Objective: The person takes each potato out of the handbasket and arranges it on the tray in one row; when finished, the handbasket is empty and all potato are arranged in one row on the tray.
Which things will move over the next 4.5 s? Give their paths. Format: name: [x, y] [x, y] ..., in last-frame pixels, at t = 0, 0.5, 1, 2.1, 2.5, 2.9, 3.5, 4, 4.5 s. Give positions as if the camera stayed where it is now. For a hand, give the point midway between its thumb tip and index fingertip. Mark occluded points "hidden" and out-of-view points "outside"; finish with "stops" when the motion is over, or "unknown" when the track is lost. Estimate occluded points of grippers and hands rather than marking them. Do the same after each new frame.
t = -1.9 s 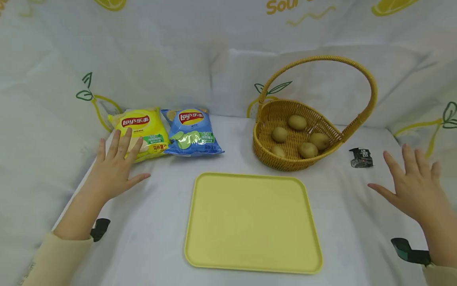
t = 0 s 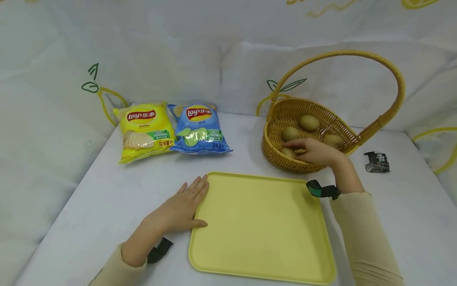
small yellow-brown potato: [288, 153] [290, 151] [295, 137] [231, 162] [222, 176] stops
right hand: [295, 152] [297, 150] [304, 136] [238, 160] [228, 172] [228, 173] [227, 174] [231, 173] [265, 160]

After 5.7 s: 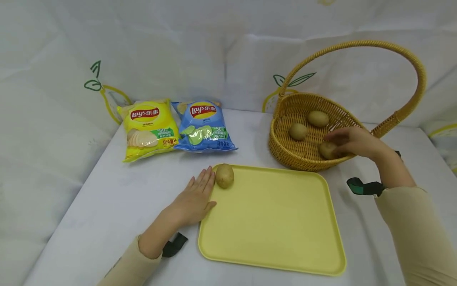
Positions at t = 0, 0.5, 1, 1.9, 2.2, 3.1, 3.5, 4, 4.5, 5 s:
small yellow-brown potato: [329, 150] [329, 151] [326, 149] [302, 138] [275, 146] [242, 173] stops
right hand: [333, 144] [331, 148] [330, 146] [310, 137] [282, 145] [247, 173] [249, 172] [250, 171] [260, 151] [298, 127]

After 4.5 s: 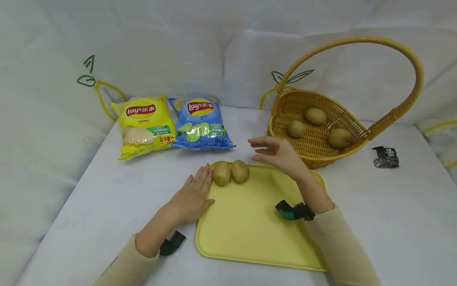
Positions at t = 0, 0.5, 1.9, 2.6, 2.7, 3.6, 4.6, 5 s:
small yellow-brown potato: [296, 129] [296, 129] [293, 136] [302, 127] [301, 128] [261, 163] [259, 171] [258, 173]
right hand: [258, 149] [297, 124] [299, 132] [310, 124] [310, 126] [268, 162] [268, 171] [266, 172]

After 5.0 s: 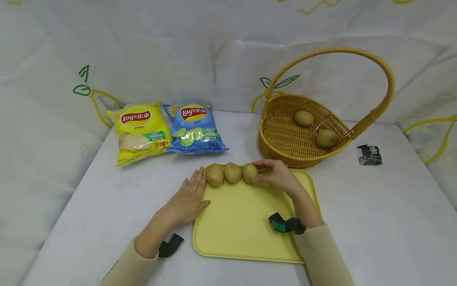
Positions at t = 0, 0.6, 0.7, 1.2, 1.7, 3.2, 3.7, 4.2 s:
small yellow-brown potato: [326, 138] [326, 138] [326, 138] [326, 138] hidden [323, 141] [321, 144] [312, 141]
right hand: [257, 173] [264, 170] [266, 168] [299, 151] [320, 139] [329, 134] [324, 138] [319, 136]

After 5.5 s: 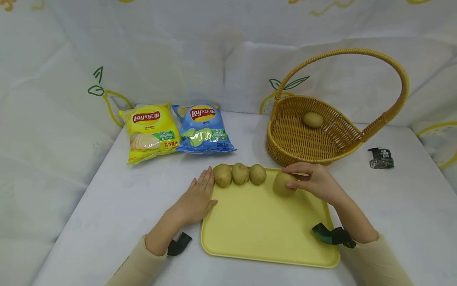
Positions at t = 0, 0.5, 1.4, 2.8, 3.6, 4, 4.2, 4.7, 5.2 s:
small yellow-brown potato: [285, 184] [288, 184] [279, 177] stops
right hand: [291, 178] [297, 183] [293, 178] [303, 171] [319, 132] [327, 120] [327, 119] [324, 115] [322, 119]

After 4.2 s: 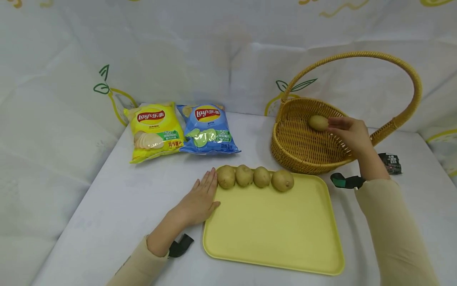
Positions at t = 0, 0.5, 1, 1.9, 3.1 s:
small yellow-brown potato: [318, 123] [317, 123] [319, 123] [310, 135] [316, 181]
right hand: [334, 122] [331, 118] [328, 122] [317, 133] [326, 179]

